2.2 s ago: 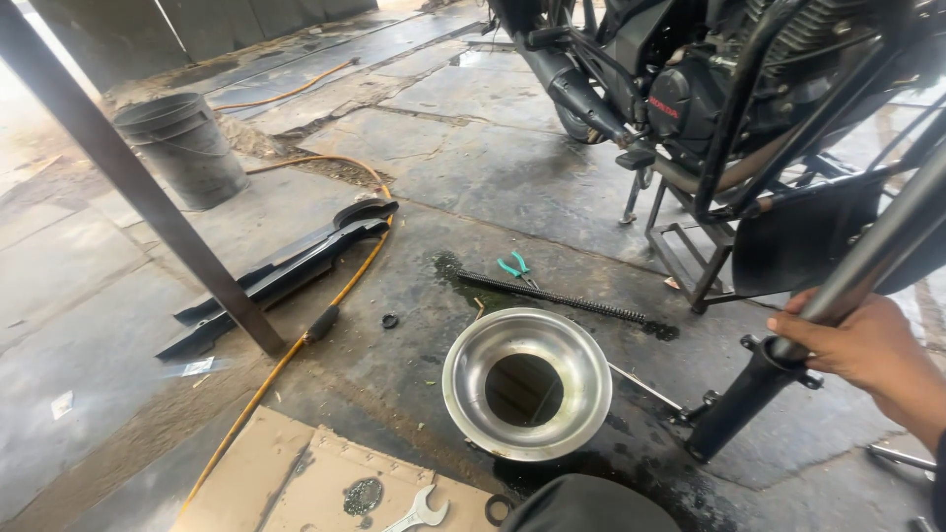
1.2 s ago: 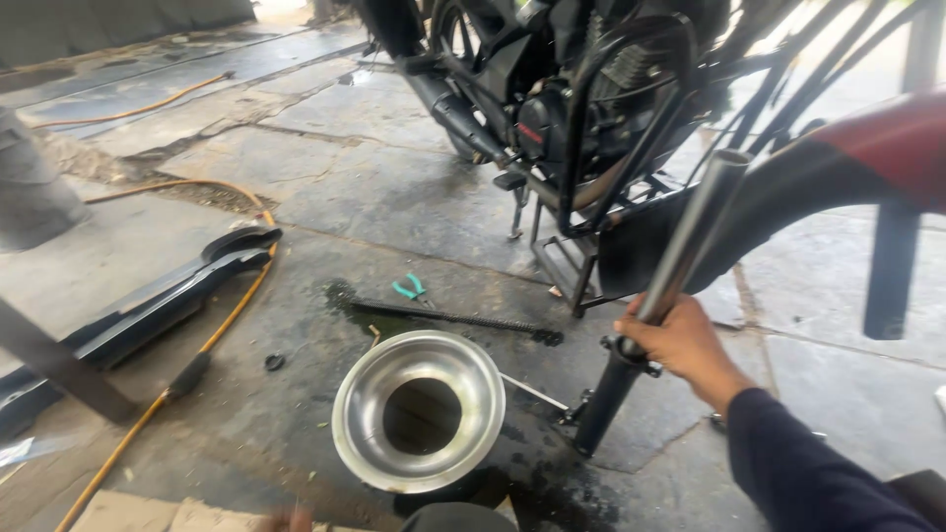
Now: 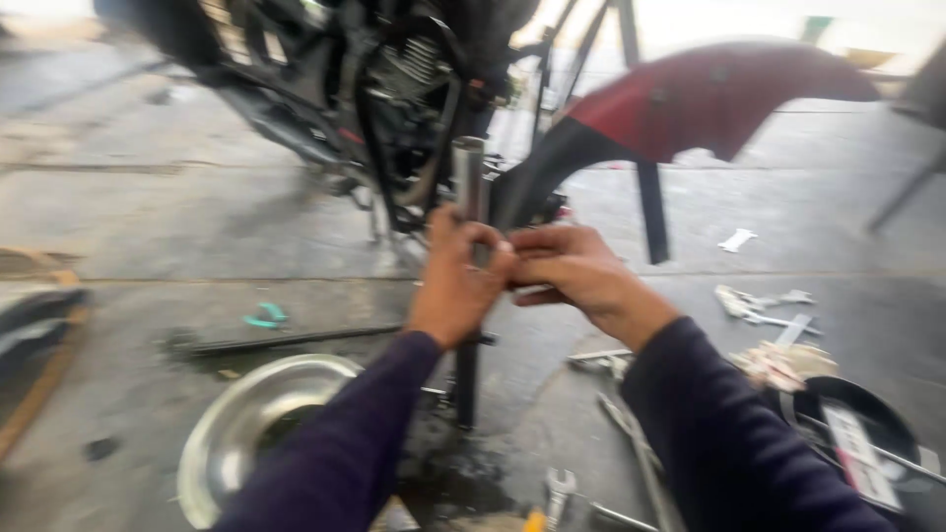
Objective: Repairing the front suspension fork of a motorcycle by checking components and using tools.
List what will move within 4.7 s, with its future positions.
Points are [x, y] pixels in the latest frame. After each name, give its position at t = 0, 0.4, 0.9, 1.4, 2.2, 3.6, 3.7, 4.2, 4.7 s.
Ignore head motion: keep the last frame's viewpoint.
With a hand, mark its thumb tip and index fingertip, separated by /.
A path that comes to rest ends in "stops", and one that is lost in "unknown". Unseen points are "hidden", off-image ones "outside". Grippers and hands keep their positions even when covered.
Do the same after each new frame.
chrome and black fork leg: [469, 281] [478, 291] [490, 300] [484, 275] [495, 250] [487, 253] [486, 257] [469, 266] [453, 264]
thin wire retaining ring: hidden [540, 246] [536, 262] [541, 253] [548, 239] hidden hidden hidden [518, 204]
dark cloth rag: hidden hidden hidden hidden [545, 257] [517, 251] [539, 294] hidden hidden
left hand: [517, 250]/[500, 242] [522, 252]/[510, 252] [519, 265]/[507, 263] [526, 242]/[509, 247] [531, 240]/[527, 245] [517, 253]/[521, 248] [518, 252]/[519, 250] [508, 243]/[507, 250] [487, 226]/[471, 234]
right hand: [517, 266]/[510, 254] [535, 254]/[522, 247] [784, 517]/[774, 488] outside [543, 267]/[547, 269] [539, 252]/[519, 226] [551, 256]/[528, 235] [581, 339]/[581, 313] [540, 212]/[535, 213]

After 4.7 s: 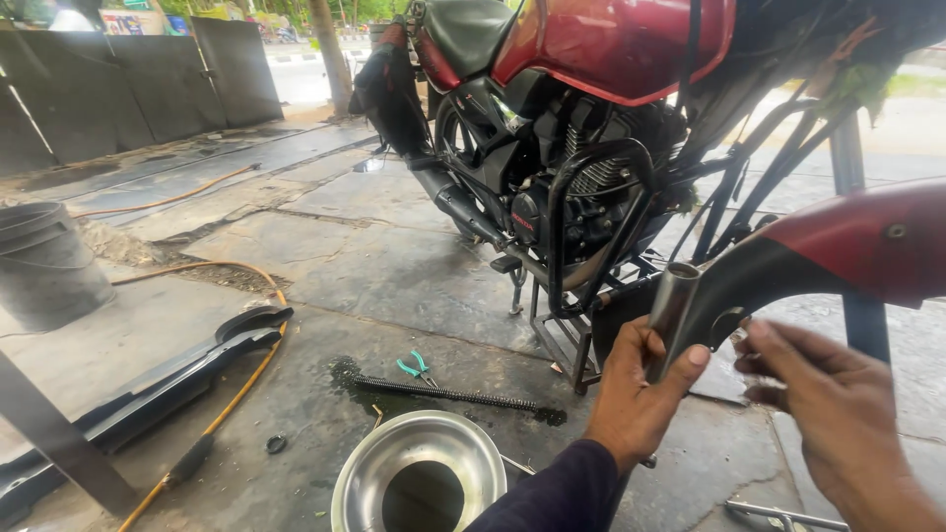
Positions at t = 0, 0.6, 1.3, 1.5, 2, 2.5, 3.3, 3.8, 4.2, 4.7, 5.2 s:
chrome and black fork leg: [650, 377] [648, 382] [635, 420] [631, 429] [619, 436] [618, 433] [617, 431] [615, 427] [612, 429] [614, 434] [618, 440]
thin wire retaining ring: [730, 328] [668, 298] hidden hidden hidden hidden hidden hidden hidden hidden hidden
left hand: [702, 349]/[670, 348] [642, 291]/[655, 316] [628, 361]/[649, 353] [614, 423]/[623, 415] [612, 463]/[615, 450] [613, 498]/[623, 449] [620, 500]/[608, 449] [615, 493]/[609, 459] [612, 501]/[609, 468] [610, 509]/[605, 475] [608, 515]/[612, 475]
right hand: [754, 340]/[743, 337] [695, 290]/[696, 281] [678, 377]/[671, 380] [650, 436]/[649, 443] [629, 451]/[626, 467] [628, 451]/[624, 465] [629, 466]/[625, 471] [620, 492]/[616, 461] [623, 489]/[619, 468] [623, 499]/[623, 485] [627, 504]/[626, 498]

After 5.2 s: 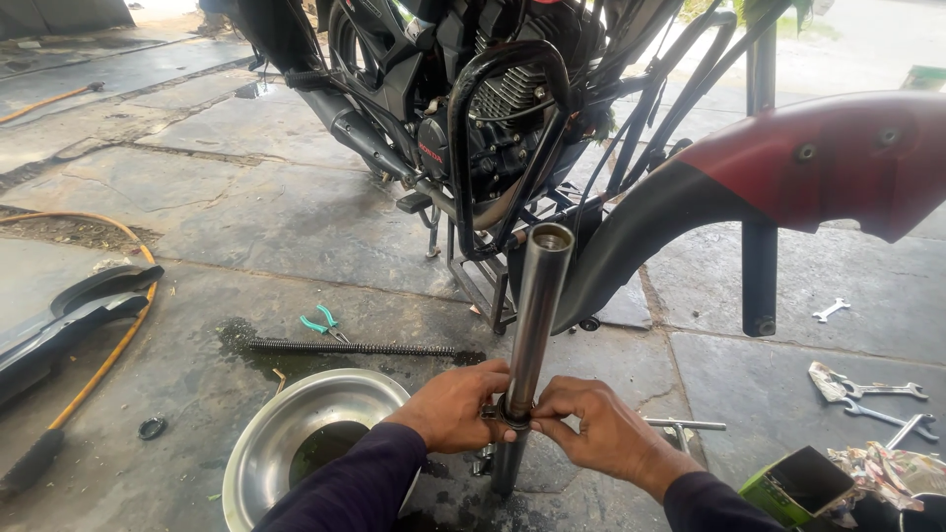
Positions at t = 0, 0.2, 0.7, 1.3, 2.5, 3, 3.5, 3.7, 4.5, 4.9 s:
chrome and black fork leg: [525, 369] [521, 370] [524, 366] [522, 358] [531, 375] [552, 415] [509, 426] [520, 433] [536, 435] [536, 433]
yellow utility knife: hidden hidden hidden hidden hidden hidden outside [602, 443] hidden hidden
left hand: [516, 443]/[520, 403] [513, 439]/[515, 402] [516, 433]/[516, 403] [517, 428]/[512, 399] [583, 341]/[556, 356] [622, 372]/[589, 390] [580, 383]/[541, 393] [595, 399]/[555, 407] [617, 403]/[578, 409] [618, 402]/[582, 407]
right hand: [534, 429]/[533, 423] [526, 428]/[532, 429] [535, 429]/[535, 420] [526, 427]/[531, 409] [608, 434]/[610, 415] unknown

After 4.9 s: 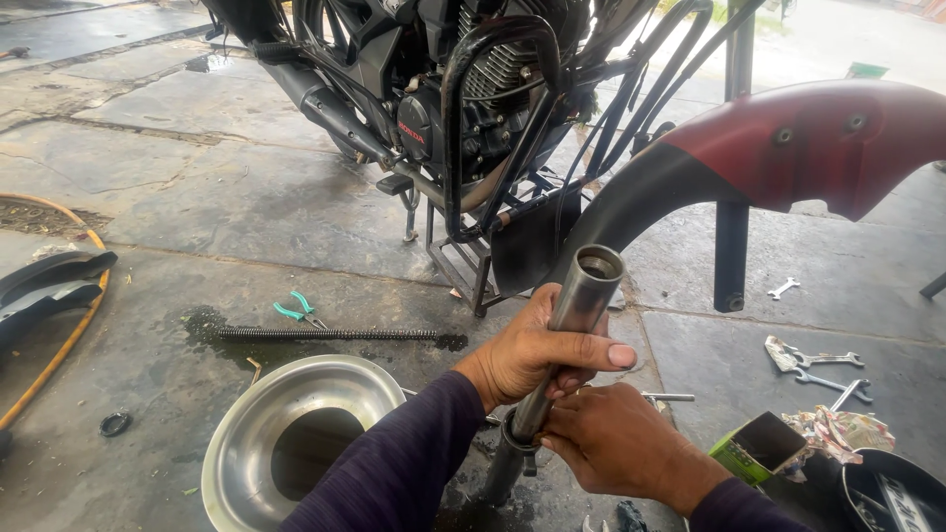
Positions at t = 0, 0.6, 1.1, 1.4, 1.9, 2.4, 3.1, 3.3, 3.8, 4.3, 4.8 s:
chrome and black fork leg: [542, 387] [547, 390] [536, 371] [548, 374] [550, 376] [551, 366] [550, 363] [549, 365] [553, 374] [546, 385] [562, 386]
yellow utility knife: hidden hidden [564, 409] [564, 410] [564, 412] [563, 414] [527, 416] [526, 420] [528, 427] [587, 417] [553, 439]
left hand: [623, 353]/[585, 362] [632, 361]/[591, 373] [610, 308]/[575, 337] [611, 296]/[587, 334] [616, 300]/[591, 333] [623, 298]/[607, 316] [592, 276]/[603, 297] [592, 277]/[602, 298] [600, 288]/[603, 309] [560, 295]/[587, 334] [571, 303]/[599, 357]
right hand: [547, 442]/[551, 438] [569, 466]/[570, 459] [566, 422]/[556, 404] [549, 420]/[543, 418] [538, 421]/[547, 434] [564, 410]/[567, 428] [536, 433]/[537, 418] [538, 432]/[536, 421] [538, 435]/[542, 429] [573, 423]/[574, 409] [563, 439]/[558, 430]

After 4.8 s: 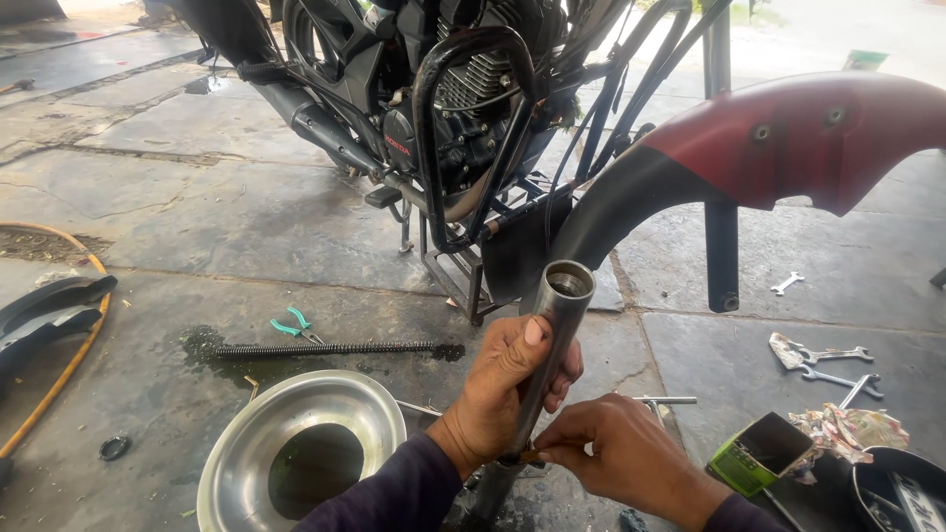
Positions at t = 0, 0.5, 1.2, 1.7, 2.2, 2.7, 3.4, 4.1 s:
chrome and black fork leg: [528, 406] [531, 414] [528, 413] [517, 421] [519, 413] [511, 412] stops
yellow utility knife: [535, 455] hidden hidden hidden [557, 442] [552, 438] [545, 432] [503, 462]
left hand: [531, 321]/[569, 373] [537, 334]/[573, 383] [532, 330]/[572, 388] [504, 330]/[551, 393] [508, 311]/[552, 376] [514, 309]/[558, 363] [580, 335]/[550, 328] [596, 335]/[527, 345]
right hand: [545, 455]/[541, 446] [545, 460]/[534, 450] [545, 460]/[538, 446] [543, 463]/[533, 464] [544, 449]/[540, 429] [528, 447]/[533, 442] [550, 439]/[554, 422] [521, 480]/[508, 460]

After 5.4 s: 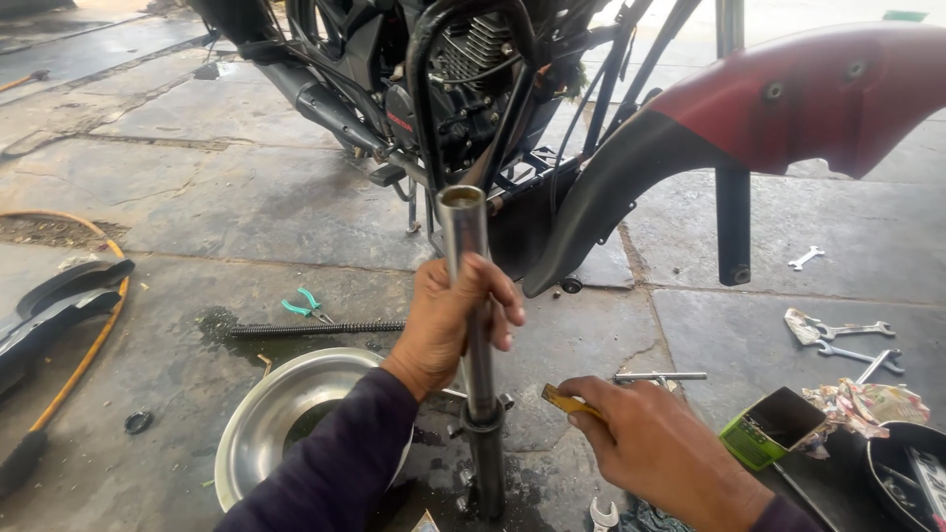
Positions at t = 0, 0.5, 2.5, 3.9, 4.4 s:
chrome and black fork leg: [477, 362] [512, 364] [604, 426] [525, 447] [519, 416]
yellow utility knife: [571, 402] [573, 421] [783, 408] hidden [550, 438]
left hand: [486, 266]/[500, 298] [491, 264]/[540, 323] [617, 443]/[654, 441] [518, 339]/[565, 374] [513, 266]/[571, 333]
right hand: [573, 417]/[561, 391] [594, 431]/[587, 415] outside/[606, 529] [548, 504]/[538, 500] [541, 455]/[544, 438]

